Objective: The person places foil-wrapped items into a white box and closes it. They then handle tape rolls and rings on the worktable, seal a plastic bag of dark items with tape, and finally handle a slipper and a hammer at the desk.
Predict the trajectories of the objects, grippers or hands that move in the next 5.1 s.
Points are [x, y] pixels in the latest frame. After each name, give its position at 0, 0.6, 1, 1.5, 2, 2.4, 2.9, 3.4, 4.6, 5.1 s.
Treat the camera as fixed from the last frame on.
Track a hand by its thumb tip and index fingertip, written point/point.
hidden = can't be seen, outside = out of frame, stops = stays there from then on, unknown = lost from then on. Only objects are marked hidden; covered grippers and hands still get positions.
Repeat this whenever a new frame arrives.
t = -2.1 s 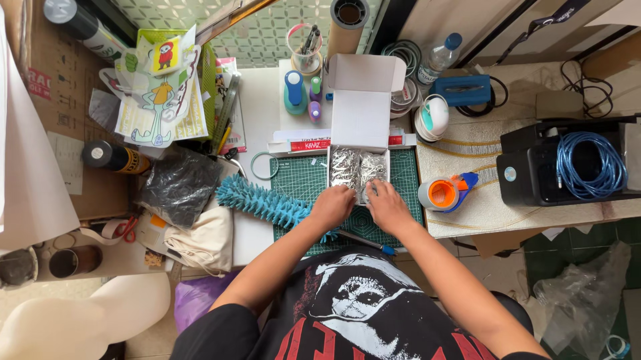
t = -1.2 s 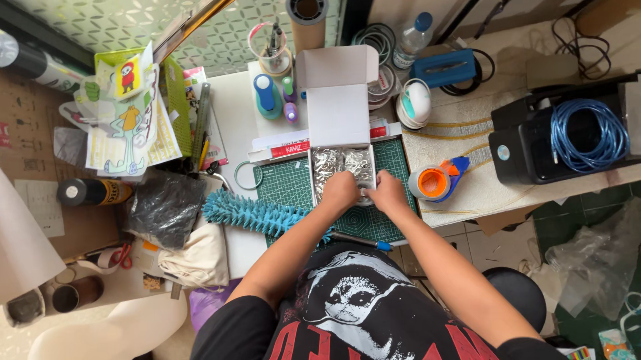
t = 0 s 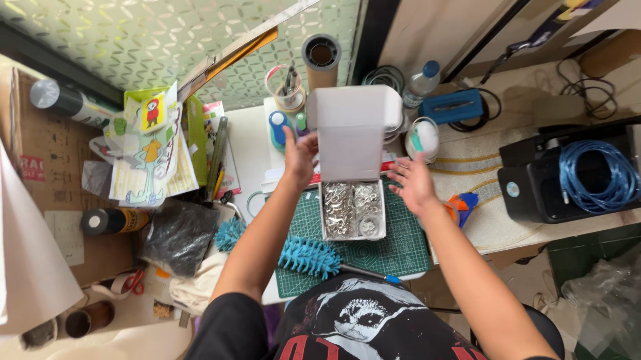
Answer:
white and pink SUN cardboard box: [353, 200] [353, 219] [353, 217] [354, 211] [353, 199] [353, 194] [353, 192] [349, 199] [263, 168] [219, 134]
left hand: [288, 124]/[330, 131] [333, 235]/[324, 228] [336, 234]/[331, 228] [339, 238]/[322, 221] [331, 227]/[322, 203] [342, 220]/[321, 177] [347, 207]/[326, 175] [341, 209]/[333, 188] [253, 175]/[233, 157] [249, 164]/[250, 163]
right hand: [420, 150]/[395, 156] [383, 236]/[388, 229] [377, 226]/[379, 220] [381, 222]/[397, 202] [371, 220]/[383, 210] [371, 217]/[378, 194] [388, 173]/[369, 179] [389, 186]/[374, 186] [316, 175]/[313, 169] [260, 140]/[256, 140]

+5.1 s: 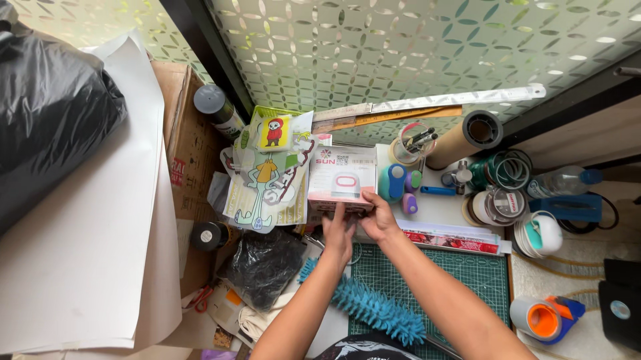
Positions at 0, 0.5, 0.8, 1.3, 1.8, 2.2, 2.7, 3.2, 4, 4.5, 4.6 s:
white and pink SUN cardboard box: [343, 180] [347, 156] [346, 152] [348, 166] stops
thin green tape ring: [353, 252] [353, 252] [353, 252] [353, 252] [353, 252] [353, 252] [353, 252] [353, 252] [451, 201] [516, 167] [516, 168]
left hand: [342, 206]/[335, 203] [352, 177]/[340, 177] [351, 171]/[340, 171] [330, 206]/[321, 194] [324, 195]/[321, 183] [319, 180]/[308, 164] [317, 202]/[314, 190] [332, 227]/[329, 215] [415, 286]/[423, 253] [487, 186]/[504, 149] [491, 188]/[507, 148]
right hand: [365, 188]/[355, 185] [352, 205]/[364, 202] [394, 257]/[393, 252] [456, 268]/[456, 262] [449, 303]/[447, 294] [453, 306]/[450, 296] [459, 318]/[456, 309] [452, 314]/[453, 305] [485, 337]/[490, 327] outside outside

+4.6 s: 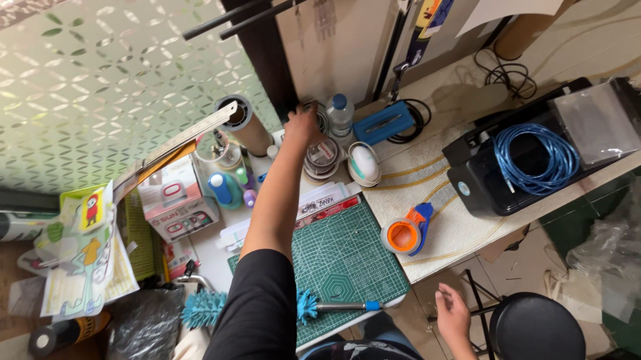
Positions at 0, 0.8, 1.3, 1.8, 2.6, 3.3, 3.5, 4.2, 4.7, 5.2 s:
bunch of green tape rings: [304, 122] [304, 122] [304, 122] [304, 122] [304, 122] [304, 122] [304, 122] [308, 120] [317, 234] [306, 263]
left hand: [324, 140]/[315, 99] [325, 126]/[291, 109] [324, 129]/[295, 105] [328, 176]/[315, 160] [304, 151]/[304, 156] [342, 171]/[303, 140] [339, 170]/[301, 137] [326, 126]/[297, 113] [323, 261]/[309, 218] [305, 144]/[301, 142]
right hand: [436, 290]/[439, 281] [437, 297]/[440, 289] [445, 309]/[450, 302] [438, 295]/[441, 287] [451, 333]/[454, 326] [447, 329]/[453, 322] [441, 323]/[444, 316] [376, 287]/[372, 279] [344, 224]/[341, 217] [360, 258]/[359, 252]

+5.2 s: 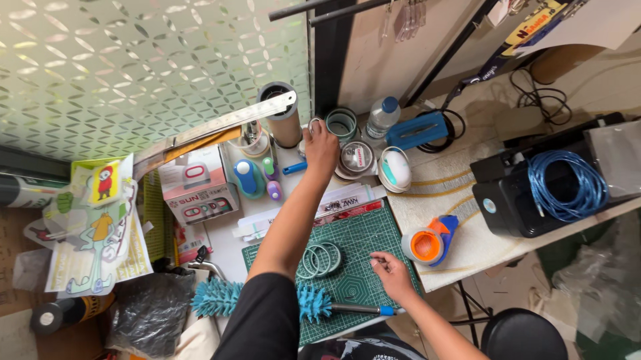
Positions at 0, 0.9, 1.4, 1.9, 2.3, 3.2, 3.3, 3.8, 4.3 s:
brown tape roll with printed label: [356, 157] [360, 156] [355, 182] [316, 252] [287, 251] [352, 166] [352, 167] [374, 207] [476, 255]
wide white tape roll: hidden hidden [352, 158] [351, 162] [366, 190] [369, 264] stops
thin black tape roll: hidden hidden hidden hidden [346, 168] [354, 169] [354, 169] [376, 211] [477, 261]
left hand: [330, 140]/[326, 137] [350, 180]/[368, 135] [352, 204]/[362, 170] [308, 250]/[319, 234] [285, 255]/[291, 232] [360, 184]/[346, 150] [362, 182]/[342, 149] [378, 236]/[376, 200] [360, 256]/[368, 228]
right hand: [371, 261]/[370, 255] [384, 279]/[382, 272] [378, 286]/[376, 275] [350, 186]/[348, 166] [366, 210]/[372, 202] [371, 285]/[367, 272] [372, 286]/[367, 270] [384, 279]/[393, 259] [475, 259]/[472, 247]

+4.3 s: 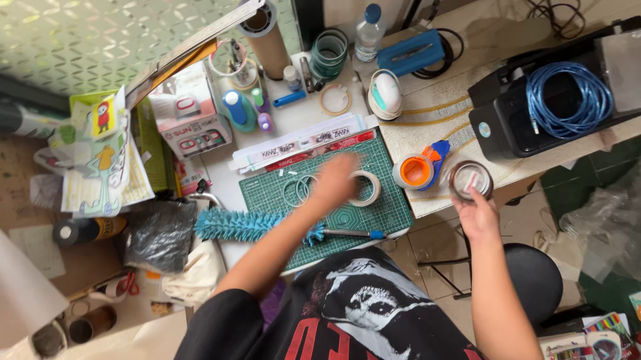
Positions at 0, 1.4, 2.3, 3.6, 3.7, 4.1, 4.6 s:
bunch of green tape rings: [302, 190] [377, 233] outside outside outside outside outside
brown tape roll with printed label: [470, 181] [454, 185] stops
thin black tape roll: [470, 186] [458, 192] stops
black folding chair with round seat: [526, 282] [526, 282] [526, 282] [546, 259] [548, 258] [550, 261] [548, 252]
left hand: [353, 185]/[360, 157] [362, 244]/[390, 217] outside [567, 328]/[567, 328] [573, 337]/[567, 333] [563, 356]/[554, 350] outside/[422, 345]
right hand: [471, 188]/[469, 178] [411, 226]/[379, 214] outside outside outside outside outside

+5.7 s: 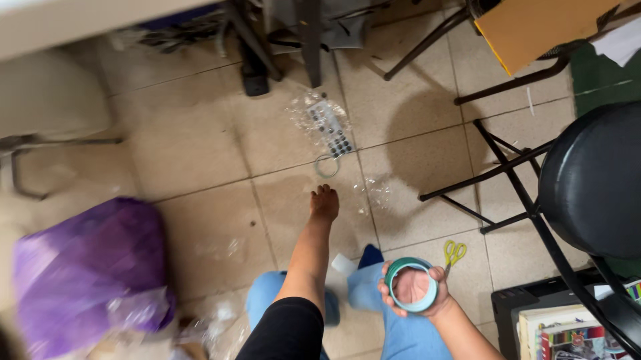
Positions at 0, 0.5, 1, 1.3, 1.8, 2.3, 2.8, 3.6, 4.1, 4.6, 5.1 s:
bunch of green tape rings: [412, 285] [392, 218] [418, 234] [547, 295] hidden hidden hidden hidden outside hidden hidden
thin green tape ring: [327, 165] [328, 169] [352, 155] [577, 318] hidden hidden hidden hidden hidden hidden hidden
left hand: [333, 201]/[331, 194] [342, 180]/[339, 177] [351, 175]/[362, 166] [492, 356]/[532, 338] unknown
right hand: [437, 271]/[386, 271] [415, 210]/[373, 198] [444, 217]/[395, 205] [594, 259]/[468, 211] outside outside unknown

